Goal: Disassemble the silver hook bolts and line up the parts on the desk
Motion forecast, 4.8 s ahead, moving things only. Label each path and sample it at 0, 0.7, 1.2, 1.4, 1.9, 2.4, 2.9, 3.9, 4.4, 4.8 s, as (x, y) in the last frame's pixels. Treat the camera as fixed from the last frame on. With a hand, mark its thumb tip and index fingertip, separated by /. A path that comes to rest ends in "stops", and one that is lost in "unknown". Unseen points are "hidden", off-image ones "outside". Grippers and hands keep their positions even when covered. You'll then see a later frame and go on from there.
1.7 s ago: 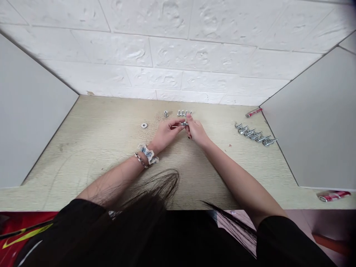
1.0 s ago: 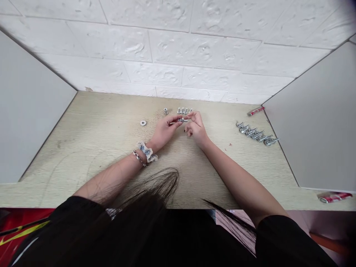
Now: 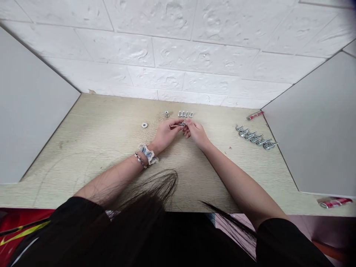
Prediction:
left hand: (184, 127)/(187, 122) (183, 126)/(185, 120) (183, 126)/(185, 122) (183, 125)/(184, 121) (182, 127)/(185, 122) (182, 127)/(185, 123) (182, 125)/(183, 121) (183, 126)/(184, 122) (182, 123)/(178, 128) (179, 122)/(179, 129)
right hand: (185, 118)/(184, 127) (185, 120)/(185, 122) (183, 120)/(183, 130) (181, 123)/(182, 126) (187, 124)/(186, 122) (183, 121)/(184, 132) (182, 124)/(181, 124) (183, 121)/(184, 129) (182, 125)/(181, 126) (184, 129)/(180, 123)

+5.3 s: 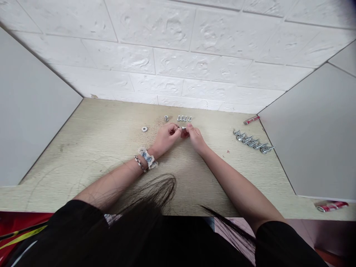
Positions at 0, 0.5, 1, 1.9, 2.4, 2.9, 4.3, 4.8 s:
right hand: (188, 122)/(184, 137) (182, 126)/(182, 134) (184, 131)/(183, 130) (189, 121)/(183, 137) (184, 124)/(182, 134) (181, 129)/(181, 128) (184, 126)/(184, 131) (189, 119)/(187, 137)

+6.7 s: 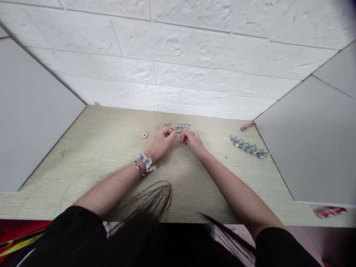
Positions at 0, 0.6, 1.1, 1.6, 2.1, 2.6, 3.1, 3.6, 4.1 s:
silver hook bolt: (177, 132) (178, 135) (177, 134) (176, 134) (179, 135) (174, 128) (177, 136) (177, 135) (178, 144)
small silver nut: (180, 132) (180, 135) (180, 132) (179, 133) (180, 135) (176, 128) (180, 136) (183, 132) (165, 122)
left hand: (175, 134)/(173, 139) (178, 136)/(173, 141) (175, 133)/(175, 134) (174, 133)/(177, 134) (180, 135)/(181, 136) (175, 131)/(174, 132) (179, 138)/(182, 135) (177, 137)/(176, 142) (181, 146)/(180, 149)
right hand: (183, 129)/(182, 139) (180, 130)/(180, 139) (178, 134)/(177, 131) (181, 134)/(175, 132) (182, 136)/(177, 134) (184, 135)/(180, 139) (180, 130)/(181, 140) (180, 134)/(179, 131) (167, 123)/(164, 123)

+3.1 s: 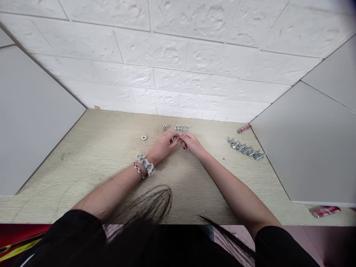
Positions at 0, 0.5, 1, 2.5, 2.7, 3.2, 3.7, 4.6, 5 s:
silver hook bolt: (176, 138) (176, 138) (177, 146) (176, 145) (176, 145) (176, 145) (176, 145) (175, 138) (176, 141)
small silver nut: (179, 138) (182, 135) (164, 124) hidden hidden hidden hidden (165, 126) (165, 126)
left hand: (178, 140)/(181, 138) (176, 139)/(175, 144) (180, 147)/(179, 151) (179, 148)/(179, 152) (179, 147)/(179, 151) (179, 147)/(179, 151) (179, 147)/(179, 151) (180, 141)/(181, 136) (180, 143)/(183, 138)
right hand: (179, 132)/(180, 142) (179, 136)/(178, 134) (166, 125)/(163, 125) (166, 130)/(163, 129) unknown

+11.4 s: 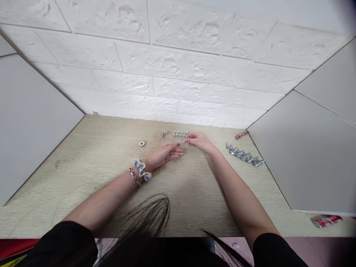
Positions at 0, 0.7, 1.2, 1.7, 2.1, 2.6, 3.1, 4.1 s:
silver hook bolt: (185, 141) (190, 134) (188, 134) stops
left hand: (178, 145)/(182, 145) (182, 149)/(183, 151) (184, 151)/(184, 155) stops
right hand: (185, 141)/(184, 140) (191, 137)/(190, 139) (190, 136)/(187, 137) (190, 136)/(187, 136) (189, 136)/(187, 136) (189, 136)/(186, 136) (185, 136)/(186, 137) (231, 145)/(230, 144)

